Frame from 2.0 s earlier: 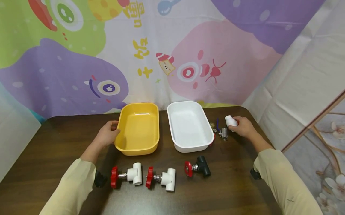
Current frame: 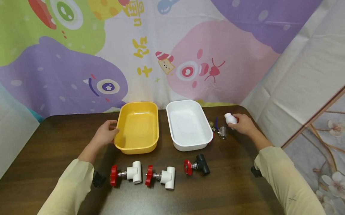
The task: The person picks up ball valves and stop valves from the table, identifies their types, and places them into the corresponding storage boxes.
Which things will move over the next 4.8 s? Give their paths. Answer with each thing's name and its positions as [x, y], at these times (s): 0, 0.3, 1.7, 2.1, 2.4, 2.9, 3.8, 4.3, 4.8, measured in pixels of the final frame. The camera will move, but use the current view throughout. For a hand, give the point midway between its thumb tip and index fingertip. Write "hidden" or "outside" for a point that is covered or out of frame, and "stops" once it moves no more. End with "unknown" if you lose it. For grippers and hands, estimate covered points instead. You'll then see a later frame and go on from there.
white plastic ball valve with orange lever: [232, 119] [233, 119] [227, 115] [226, 115] [224, 113] [219, 112] [209, 113] [203, 113] [195, 114]
left hand: [119, 124] [119, 123] [150, 116] [159, 119] [163, 121] [167, 124] [170, 125] stops
right hand: [227, 119] [227, 119] [222, 116] [220, 115] [218, 114] [214, 113] [204, 114] [198, 114] [191, 115]

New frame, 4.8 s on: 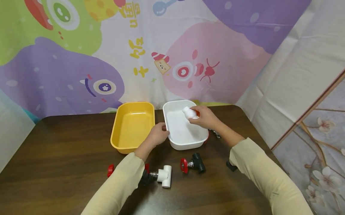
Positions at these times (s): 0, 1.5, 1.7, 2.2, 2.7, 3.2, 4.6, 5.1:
white plastic ball valve with orange lever: [191, 113] [182, 117] [181, 118] [180, 119] [179, 121] [179, 122] [177, 126] [175, 126]
right hand: [187, 114] [178, 118] [177, 119] [176, 120] [175, 121] [175, 122] [173, 125] [172, 126]

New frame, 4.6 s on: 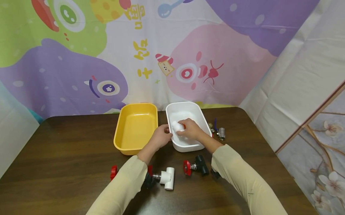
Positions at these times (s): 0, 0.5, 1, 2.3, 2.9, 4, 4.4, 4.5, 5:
right hand: [176, 127] [175, 128] [174, 128] [175, 129] [176, 128] [184, 118] [189, 116] [190, 116] [197, 115]

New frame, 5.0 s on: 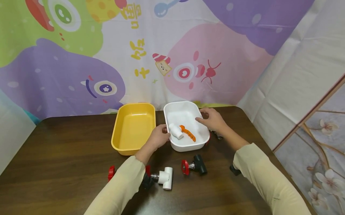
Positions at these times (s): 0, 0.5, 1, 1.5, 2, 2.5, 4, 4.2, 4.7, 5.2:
metal ball valve with blue lever: [219, 136] [219, 136] [219, 136] [219, 136] [219, 136] [219, 130] [217, 130] [217, 129] [219, 127] [218, 124]
right hand: [195, 114] [201, 115] [207, 117] [213, 120] [213, 125] [213, 127] [211, 129] [212, 129] [213, 127] [211, 123]

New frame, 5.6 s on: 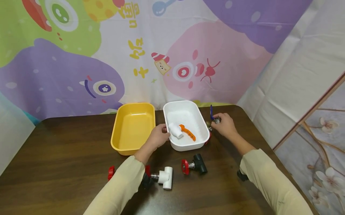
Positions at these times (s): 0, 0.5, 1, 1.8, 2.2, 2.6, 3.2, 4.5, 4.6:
metal ball valve with blue lever: [216, 120] [213, 118] [209, 116] [204, 115] [201, 114] [198, 115] [194, 115] [190, 120] [190, 120]
right hand: [210, 120] [206, 117] [203, 115] [197, 114] [195, 114] [191, 114] [189, 115] [184, 120] [184, 120]

